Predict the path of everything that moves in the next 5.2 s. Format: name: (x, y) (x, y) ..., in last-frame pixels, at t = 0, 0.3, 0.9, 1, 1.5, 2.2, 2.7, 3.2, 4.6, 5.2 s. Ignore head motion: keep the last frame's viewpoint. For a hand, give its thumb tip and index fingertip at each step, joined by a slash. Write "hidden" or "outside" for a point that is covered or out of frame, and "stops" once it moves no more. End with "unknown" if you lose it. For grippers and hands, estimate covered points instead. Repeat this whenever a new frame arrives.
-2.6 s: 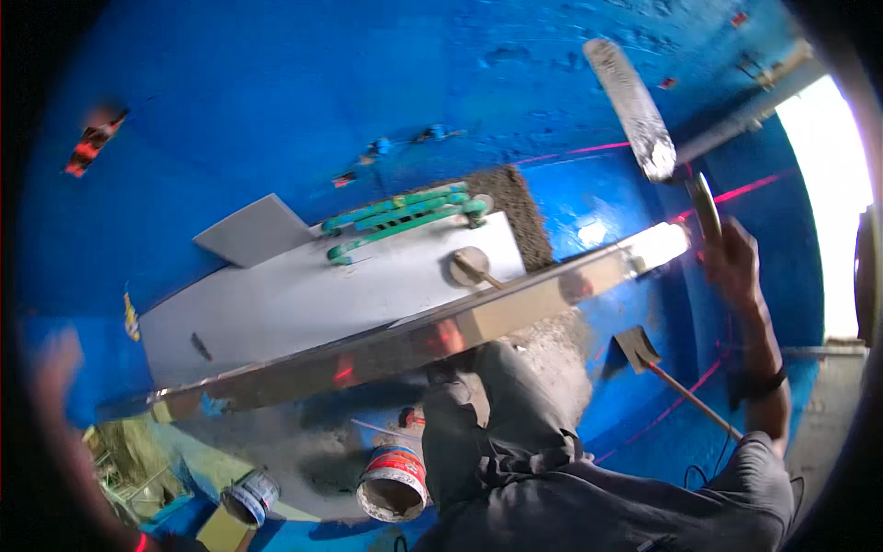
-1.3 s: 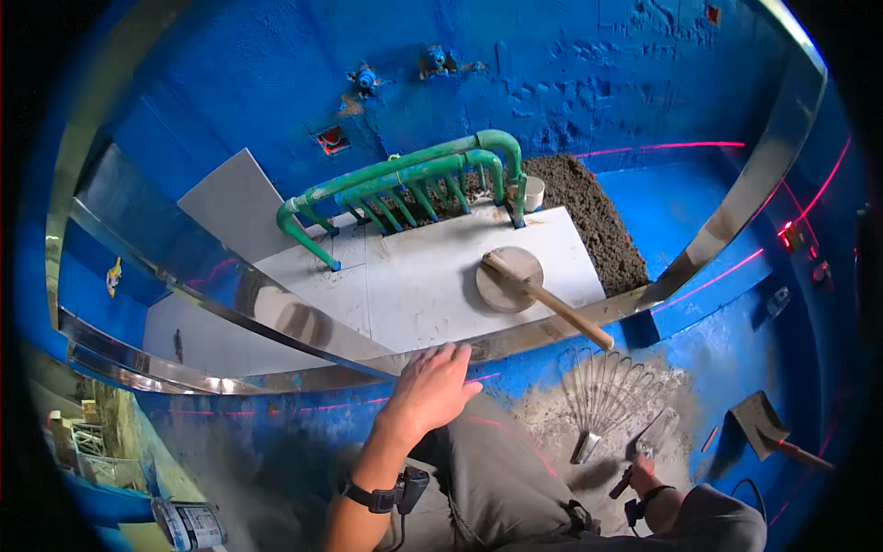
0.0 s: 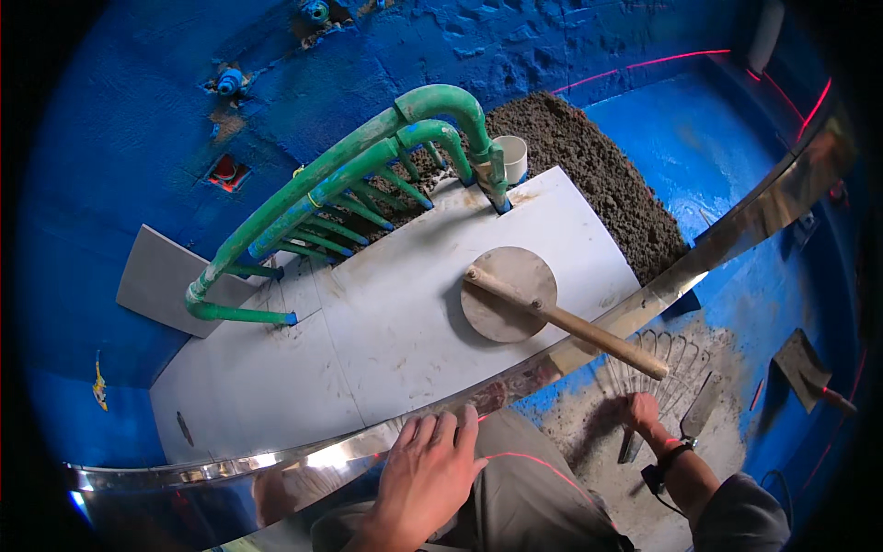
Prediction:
left hand: (484, 462)/(470, 410) (487, 453)/(470, 400) (506, 434)/(491, 388) (505, 434)/(489, 388) (506, 430)/(492, 385) (493, 421)/(488, 386) (506, 413)/(503, 380) (505, 414)/(501, 379) (513, 426)/(500, 379) (508, 427)/(494, 383)
right hand: (619, 401)/(629, 408) (620, 399)/(632, 403) (621, 396)/(635, 401) (622, 395)/(635, 401) (624, 393)/(637, 400) (624, 391)/(637, 402) (632, 389)/(644, 399) (630, 387)/(643, 396) (622, 392)/(636, 406) (619, 397)/(633, 402)

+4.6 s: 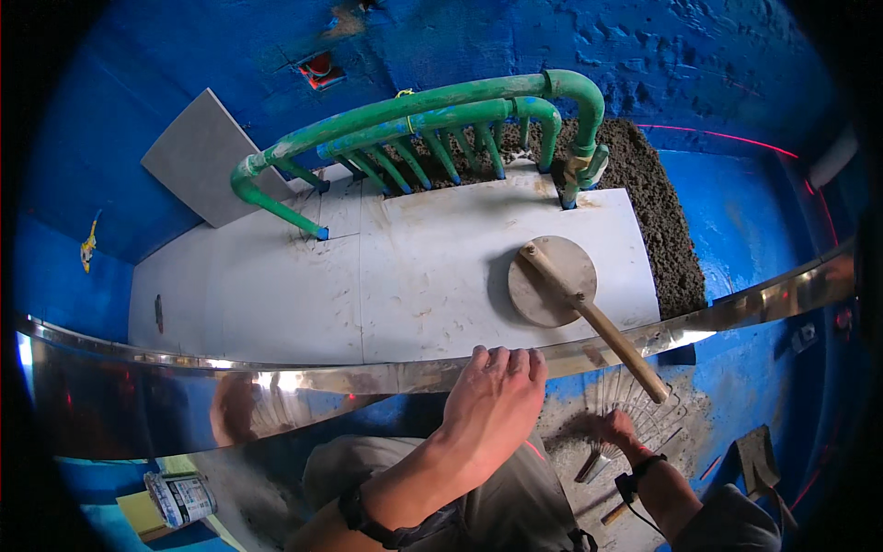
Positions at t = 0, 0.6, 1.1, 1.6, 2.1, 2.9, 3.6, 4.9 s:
left hand: (525, 401)/(530, 352) (520, 401)/(522, 354) (494, 292)/(482, 270) (470, 190)/(467, 169) (473, 187)/(472, 175) (485, 174)/(474, 156) (491, 191)/(486, 164) (485, 191)/(485, 184)
right hand: (595, 416)/(603, 434) (590, 420)/(600, 430) (589, 418)/(599, 429) (582, 421)/(591, 422) (591, 424)/(594, 414) (594, 431)/(605, 436) (593, 430)/(603, 440) (585, 424)/(601, 431)

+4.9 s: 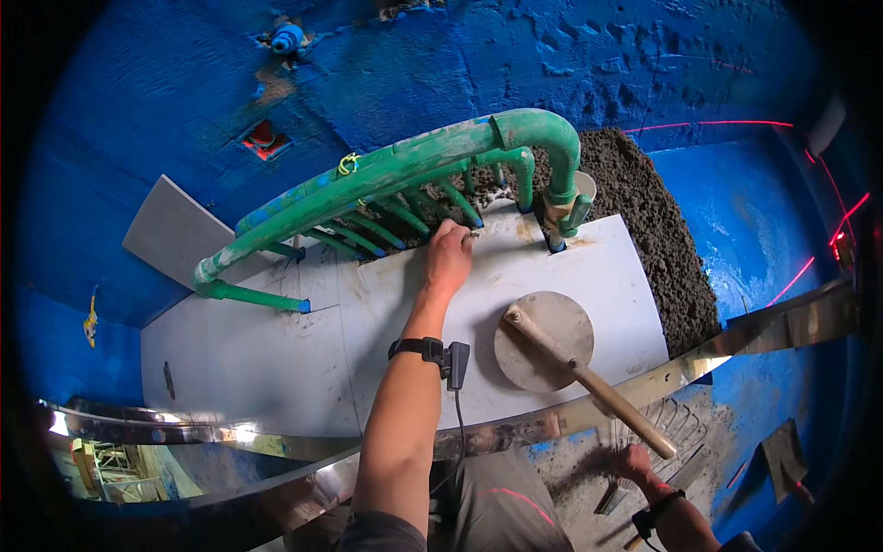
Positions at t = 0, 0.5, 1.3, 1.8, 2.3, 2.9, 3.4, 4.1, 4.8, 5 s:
left hand: (469, 239)/(468, 230) (440, 260)/(439, 258) (379, 272)/(375, 266) (414, 243)/(401, 233) (417, 241)/(414, 229) (444, 235)/(440, 235) (384, 254)/(367, 251) (363, 252)/(361, 238) (403, 255)/(400, 244) (390, 257)/(389, 258)
right hand: (605, 453)/(622, 457) (610, 450)/(621, 461) (610, 451)/(624, 460) (614, 456)/(630, 464) stops

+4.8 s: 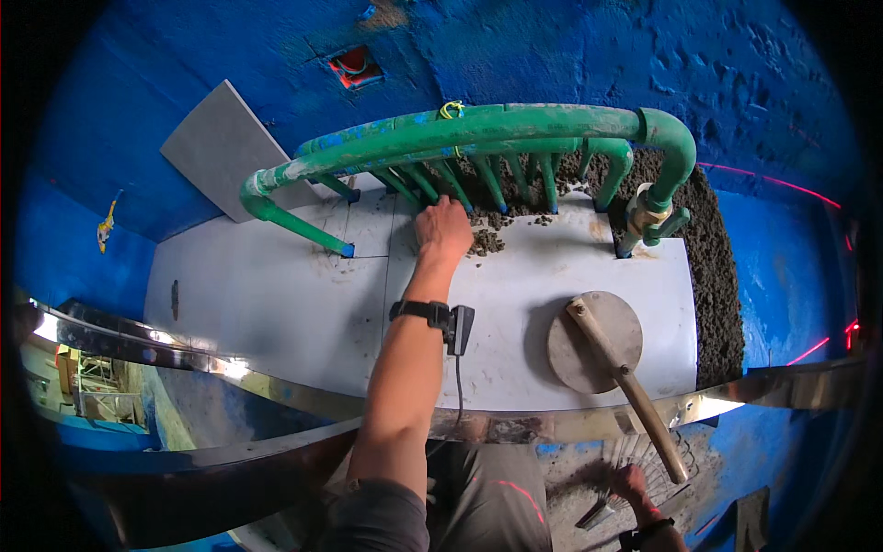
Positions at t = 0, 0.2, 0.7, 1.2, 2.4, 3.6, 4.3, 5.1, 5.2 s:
left hand: (456, 221)/(454, 210) (440, 221)/(438, 223) (445, 237)/(449, 223) (480, 229)/(481, 212) (429, 225)/(421, 216) (517, 228)/(501, 215) (508, 227)/(503, 223) (526, 220)/(523, 214) (516, 220)/(519, 215)
right hand: (612, 473)/(620, 480) (607, 470)/(612, 480) (605, 471)/(610, 480) (607, 469)/(616, 479) (602, 469)/(610, 482) (603, 466)/(611, 478) (600, 471)/(613, 476) (598, 464)/(605, 472) (596, 462)/(603, 470)

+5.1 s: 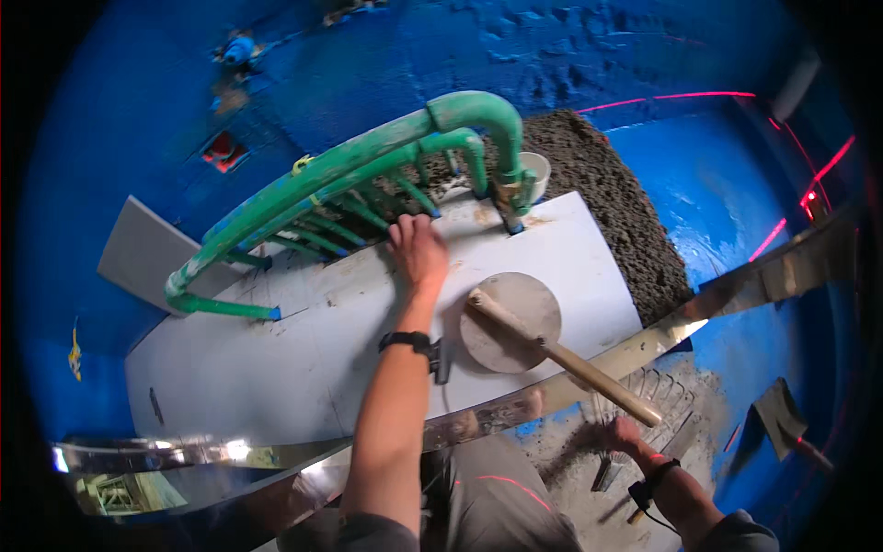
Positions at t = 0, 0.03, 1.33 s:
left hand: (430, 228)/(424, 224) (420, 232)/(420, 226) (445, 324)/(403, 296)
right hand: (594, 427)/(605, 432) (590, 427)/(602, 431) (594, 390)/(599, 373)

